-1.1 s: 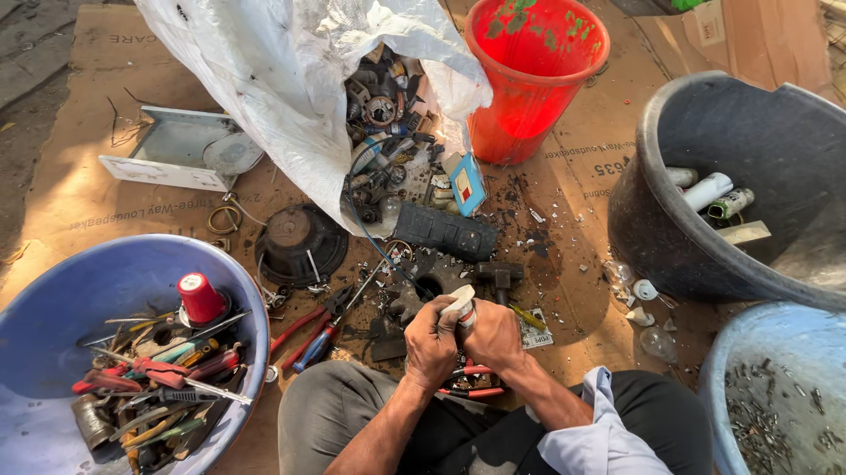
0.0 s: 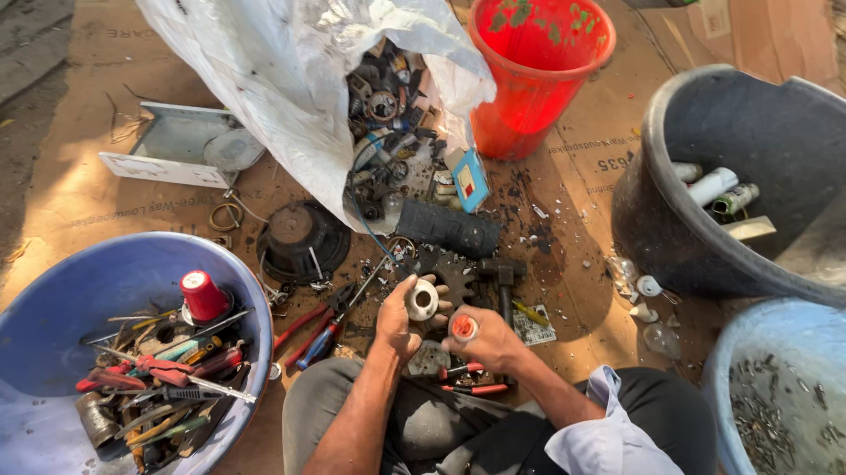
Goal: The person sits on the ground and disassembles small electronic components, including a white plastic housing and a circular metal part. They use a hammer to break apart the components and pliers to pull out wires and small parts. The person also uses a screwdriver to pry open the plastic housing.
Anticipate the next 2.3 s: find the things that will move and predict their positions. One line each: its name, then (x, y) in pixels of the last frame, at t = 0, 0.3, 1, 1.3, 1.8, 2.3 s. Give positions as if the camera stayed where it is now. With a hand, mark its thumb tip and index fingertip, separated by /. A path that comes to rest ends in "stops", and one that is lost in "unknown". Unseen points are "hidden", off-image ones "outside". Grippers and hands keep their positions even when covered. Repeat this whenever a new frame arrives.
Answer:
round white housing with center hole: (422, 300) (437, 324) (460, 362) stops
small white cylinder with orange end: (463, 327) (467, 319) (473, 323) (475, 334) (471, 335) (436, 299)
left hand: (410, 279)/(433, 281) (424, 294)/(438, 302) (468, 326)/(467, 309) (467, 337)/(468, 320) (471, 348)/(454, 339) (425, 312)/(424, 305)
right hand: (444, 354)/(453, 345) (455, 339)/(458, 316) (478, 336)/(470, 305) (469, 341)/(475, 320) (464, 335)/(482, 332) (482, 321)/(497, 294)

